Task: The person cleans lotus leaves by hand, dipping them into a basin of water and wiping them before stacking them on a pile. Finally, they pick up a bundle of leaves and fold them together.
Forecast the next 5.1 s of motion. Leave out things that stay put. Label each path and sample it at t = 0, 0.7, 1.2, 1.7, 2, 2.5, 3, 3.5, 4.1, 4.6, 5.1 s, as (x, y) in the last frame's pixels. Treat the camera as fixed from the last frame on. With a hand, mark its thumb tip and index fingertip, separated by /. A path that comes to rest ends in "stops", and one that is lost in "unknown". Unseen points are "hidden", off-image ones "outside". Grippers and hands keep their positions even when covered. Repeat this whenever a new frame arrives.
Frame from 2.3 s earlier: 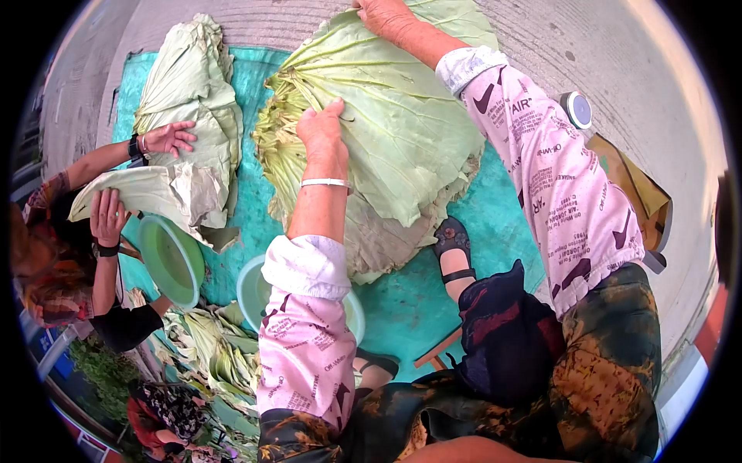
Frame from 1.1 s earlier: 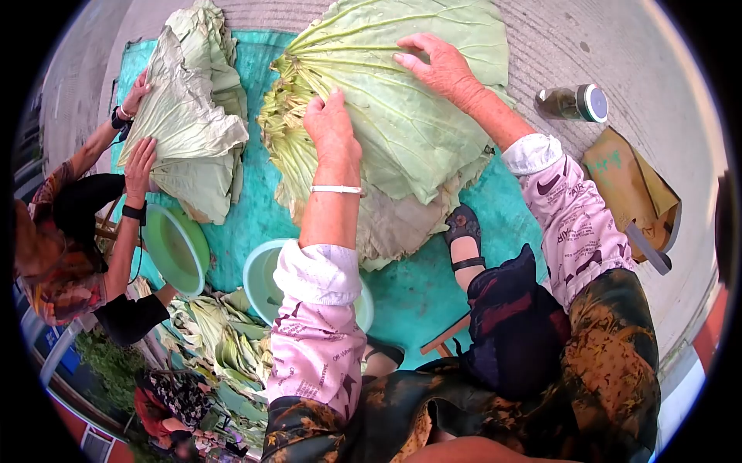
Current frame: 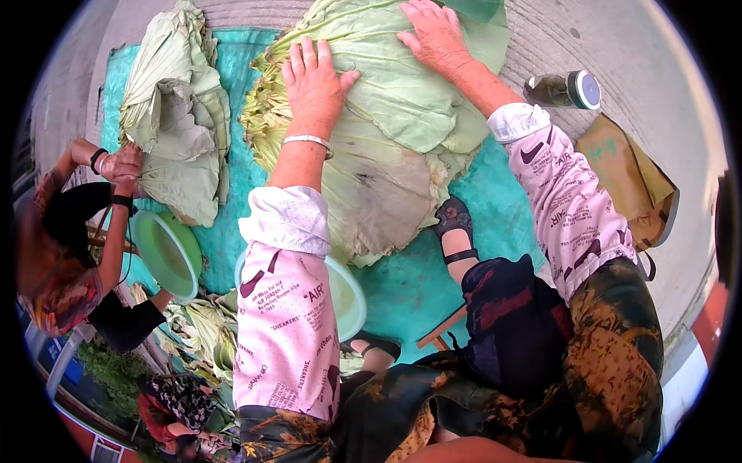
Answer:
bundle of green lotus leaves: hidden hidden hidden hidden hidden hidden hidden (283, 374) (295, 438) (262, 442) (275, 405)
large pale folded lotus leaf: hidden hidden hidden hidden hidden hidden hidden hidden hidden (297, 443) (309, 411)
broad pale veined lotus leaf: (400, 75) (377, 80) stops
right hand: (401, 34)/(406, 3) (387, 68)/(394, 33) unknown

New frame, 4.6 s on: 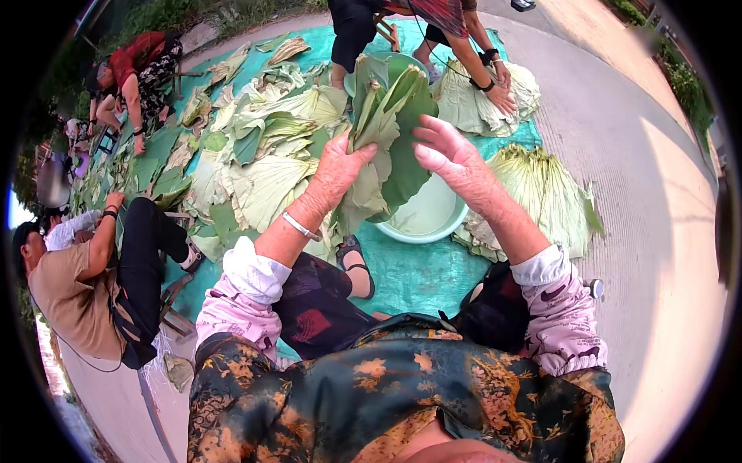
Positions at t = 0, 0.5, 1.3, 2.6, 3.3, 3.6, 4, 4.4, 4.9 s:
bundle of green lotus leaves: (383, 133) (457, 155) (427, 186) (386, 127) (394, 152) (390, 151) (396, 152) (401, 131) (414, 125)
small pale folded lotus leaf: hidden (476, 142) (441, 186) (473, 194) (460, 209) (470, 207) (465, 204) (481, 176) (528, 201)
light green folded lotus leaf: hidden hidden hidden (363, 130) (400, 140) (401, 142) (410, 142) (406, 131) (416, 132)
large pale folded lotus leaf: (364, 179) (444, 187) (406, 220) (355, 177) (377, 175) (380, 175) (390, 176) (391, 176) (400, 176)
left hand: (375, 146)/(379, 134) (460, 173)/(453, 150) (438, 169)/(433, 163) (342, 104)/(328, 100) (356, 94)/(342, 88) (355, 99)/(346, 96) (369, 94)/(355, 92) (374, 94)/(363, 95) (385, 94)/(375, 94)
right hand: (421, 149)/(421, 119) (479, 143)/(466, 140) (444, 154)/(450, 160) (482, 156)/(484, 152) (465, 192)/(467, 189) (460, 227)/(457, 217) (466, 206)/(466, 200) (486, 175)/(487, 170) (543, 184)/(543, 182)

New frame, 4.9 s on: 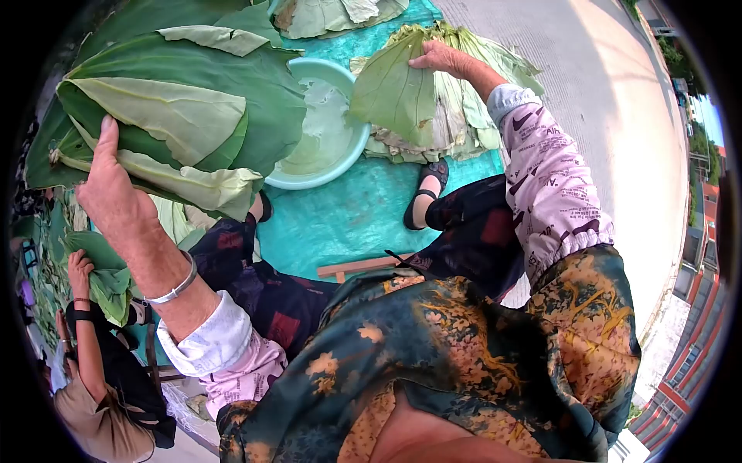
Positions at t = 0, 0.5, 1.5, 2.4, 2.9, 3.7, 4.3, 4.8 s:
bundle of green lotus leaves: (172, 110) (193, 99) (212, 116) (259, 112) (265, 110) (261, 132) (172, 147) (179, 163)
small pale folded lotus leaf: (394, 93) (429, 98) (402, 105) stops
light green folded lotus leaf: (180, 116) (237, 97) (197, 121) (286, 88) (289, 93) (293, 78) (281, 95) (299, 117)
large pale folded lotus leaf: (191, 182) (203, 182) (216, 182) (251, 168) (264, 161) (268, 188) (184, 177) (172, 185)
left hand: (109, 116)/(112, 116) (120, 104)/(122, 100) (166, 88)/(158, 89) (254, 78)/(255, 67) (260, 71)/(264, 63) (251, 81)/(246, 69) (116, 110)/(117, 108) (98, 118)/(93, 113)
right hand: (408, 63)/(408, 60) (443, 60)/(447, 52) (395, 15)/(403, 10) (289, 35)/(287, 23) (295, 27)/(287, 23) (300, 28)/(300, 23) (327, 34)/(316, 26) (318, 82)/(311, 75)

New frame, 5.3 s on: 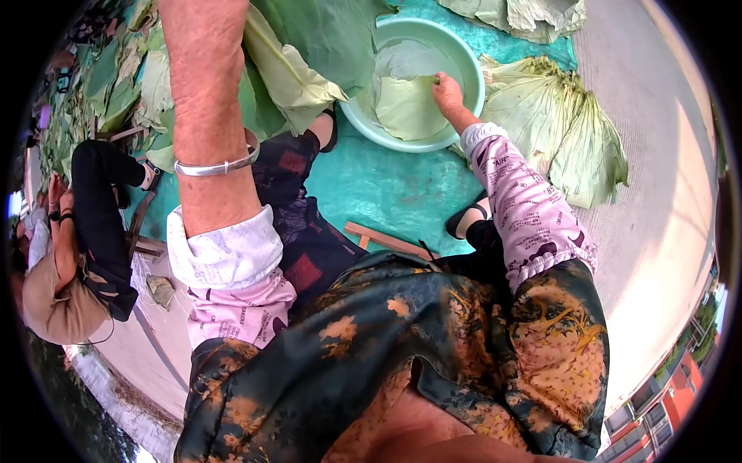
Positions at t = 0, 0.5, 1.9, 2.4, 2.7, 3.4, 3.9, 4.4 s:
bundle of green lotus leaves: (311, 52) (318, 53) (372, 1) (374, 3) (405, 25) (447, 64) (376, 1) (333, 61)
light green folded lotus leaf: (410, 106) (405, 111) (559, 138) (565, 140) (562, 136) (580, 139) stops
large pale folded lotus leaf: (290, 75) (295, 73) (329, 87) (345, 84) (364, 99) (403, 81) (443, 65) (426, 88)
left hand: outside outside outside outside outside (458, 5)/(450, 8) outside outside
right hand: (435, 83)/(434, 76) (428, 85)/(427, 78) (579, 107)/(571, 92) (583, 109)/(593, 106) (568, 92)/(574, 88) outside (500, 20)/(498, 12) (473, 82)/(473, 72)

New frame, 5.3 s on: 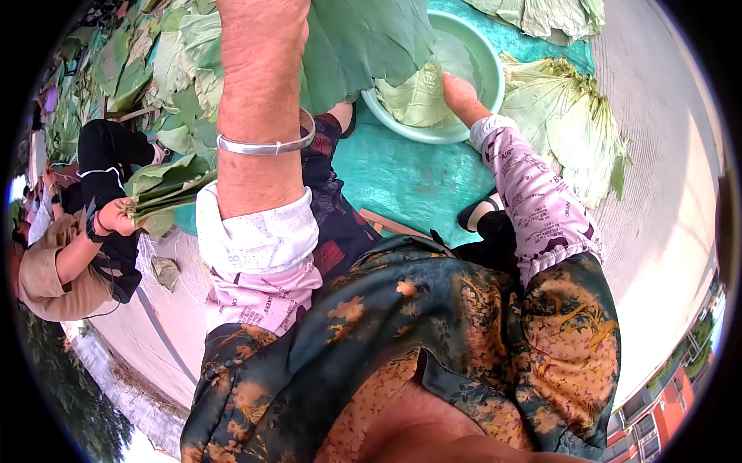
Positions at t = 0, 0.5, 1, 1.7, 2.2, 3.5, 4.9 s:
bundle of green lotus leaves: (359, 46) (369, 52) (361, 52) (353, 24) (347, 36) (401, 51) (419, 66)
large pale folded lotus leaf: (415, 97) (438, 86) (446, 82) (557, 137) (566, 144) (592, 164) (606, 176)
right hand: (451, 85)/(449, 84) (481, 66)/(474, 56) (483, 65)/(475, 54) (608, 111)/(602, 102) (603, 105)/(603, 92) (603, 128)/(615, 125) (578, 134)/(581, 132)

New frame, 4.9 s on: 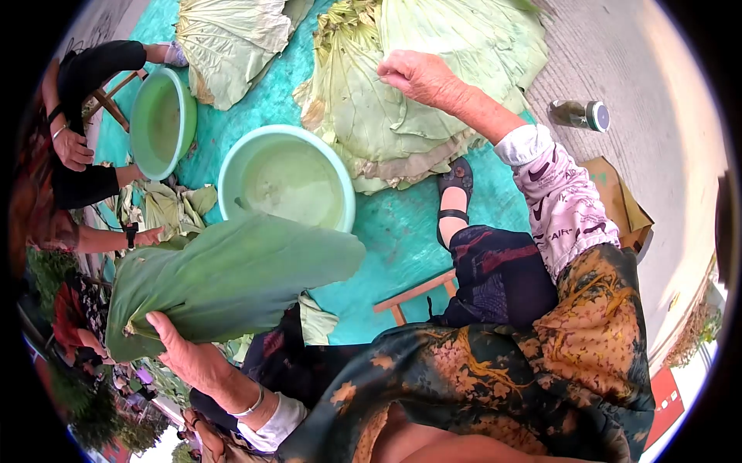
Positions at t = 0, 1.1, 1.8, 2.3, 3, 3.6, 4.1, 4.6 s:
bundle of green lotus leaves: (220, 281) (215, 281) (216, 283) (209, 295) stops
right hand: (390, 75)/(390, 70) (397, 81)/(401, 76) (415, 71)/(415, 68) (419, 63)/(426, 64) (411, 72)/(415, 72) (420, 61)/(415, 53) (408, 59)/(412, 54) (405, 52)/(409, 52)

